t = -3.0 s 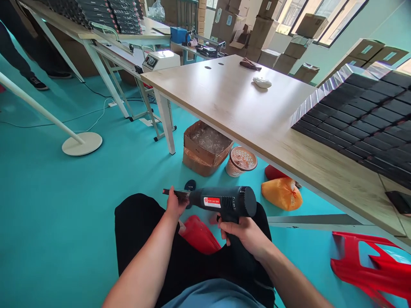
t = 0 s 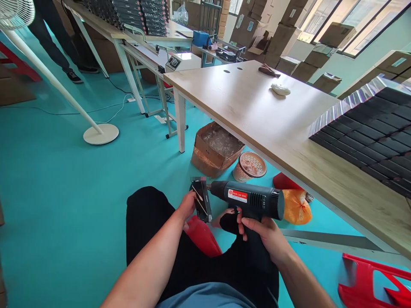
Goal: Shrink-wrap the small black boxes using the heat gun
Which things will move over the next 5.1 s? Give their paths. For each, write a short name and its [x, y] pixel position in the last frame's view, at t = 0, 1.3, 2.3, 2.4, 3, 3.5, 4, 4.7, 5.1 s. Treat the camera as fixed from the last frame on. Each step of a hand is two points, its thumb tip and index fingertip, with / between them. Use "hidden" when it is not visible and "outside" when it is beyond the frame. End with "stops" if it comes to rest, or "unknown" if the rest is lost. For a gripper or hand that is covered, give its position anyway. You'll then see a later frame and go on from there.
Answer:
black heat gun: [252, 199] [270, 208] [247, 192] [255, 191] [263, 190] [249, 185] [253, 192] [257, 218] [250, 221]
small black box in clear film: [202, 200] [198, 200] [201, 199] [202, 198] [204, 200] [203, 200] [202, 198] [200, 194] [191, 191]
left hand: [199, 198]/[200, 194] [196, 187]/[211, 190] [198, 185]/[210, 190] stops
right hand: [241, 216]/[237, 212] [267, 218]/[258, 214] [243, 209]/[238, 206] [245, 206]/[241, 204] [247, 200]/[244, 199] [239, 213]/[239, 213] [248, 218]/[249, 216] [249, 240]/[243, 236] [245, 241]/[239, 237]

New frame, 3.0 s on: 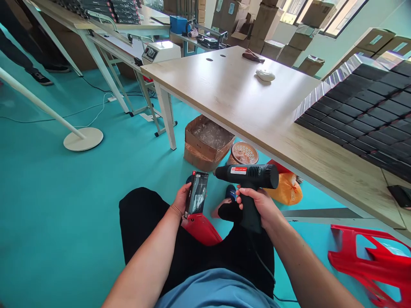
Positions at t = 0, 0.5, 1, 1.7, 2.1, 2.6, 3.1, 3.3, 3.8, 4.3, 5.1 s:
black heat gun: [250, 177] [236, 174] [241, 181] [247, 204] [241, 208] [240, 195] [244, 194] [246, 192] [258, 203] [250, 208] [244, 186]
small black box in clear film: [197, 194] [196, 194] [195, 192] [193, 189] [184, 187] [185, 187] [185, 186] [186, 187] [189, 186] [190, 187] [196, 200]
right hand: [236, 188]/[234, 188] [228, 202]/[229, 202] [238, 205]/[239, 204] [240, 226]/[236, 222] [236, 227]/[232, 225] [230, 215]/[229, 214] [239, 213]/[233, 208] [240, 208]/[235, 205] [257, 219]/[249, 215] [242, 228]/[240, 228] [238, 205]/[234, 201]

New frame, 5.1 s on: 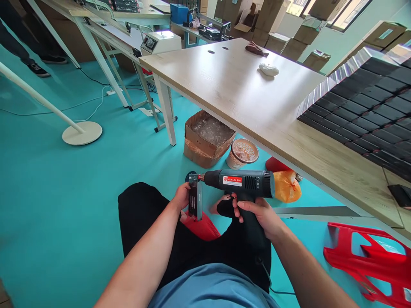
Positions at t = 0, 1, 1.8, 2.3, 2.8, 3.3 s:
black heat gun: [244, 184] [238, 179] [260, 182] [241, 178] [251, 175] [245, 178]
small black box in clear film: [195, 197] [195, 184] [197, 180] [195, 183] [197, 180] [197, 180]
left hand: [191, 188]/[193, 186] [193, 188]/[197, 181] [192, 185]/[194, 178] [192, 187]/[196, 180] [190, 184]/[193, 177] [191, 184]/[193, 177]
right hand: [237, 202]/[233, 199] [231, 201]/[231, 198] [256, 194]/[250, 193] [230, 200]/[231, 199] [239, 191]/[239, 191] [233, 196]/[232, 194]

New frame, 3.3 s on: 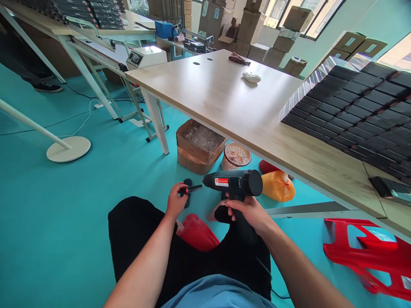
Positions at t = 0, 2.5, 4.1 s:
black heat gun: [236, 184] [223, 199] [224, 177]
small black box in clear film: [191, 189] [179, 202] [187, 200]
left hand: [185, 193]/[187, 187] [172, 186]/[186, 186] [182, 186]/[193, 188]
right hand: [225, 204]/[225, 202] [223, 214]/[227, 219] [219, 201]/[219, 199]

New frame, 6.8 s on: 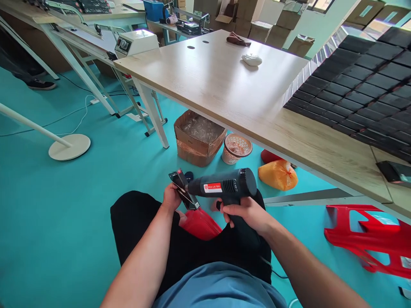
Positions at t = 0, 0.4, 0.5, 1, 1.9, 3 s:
black heat gun: [228, 187] [221, 166] [221, 170] [241, 206] [233, 187] [242, 180]
left hand: [179, 187]/[182, 182] [182, 187]/[185, 182] [181, 187]/[185, 182] [178, 187]/[181, 182] [190, 190]/[193, 183] [183, 184]/[187, 181]
right hand: [225, 209]/[223, 207] [217, 189]/[216, 185] [218, 196]/[218, 194] [238, 231]/[237, 228] [226, 209]/[225, 206] [232, 197]/[229, 195]

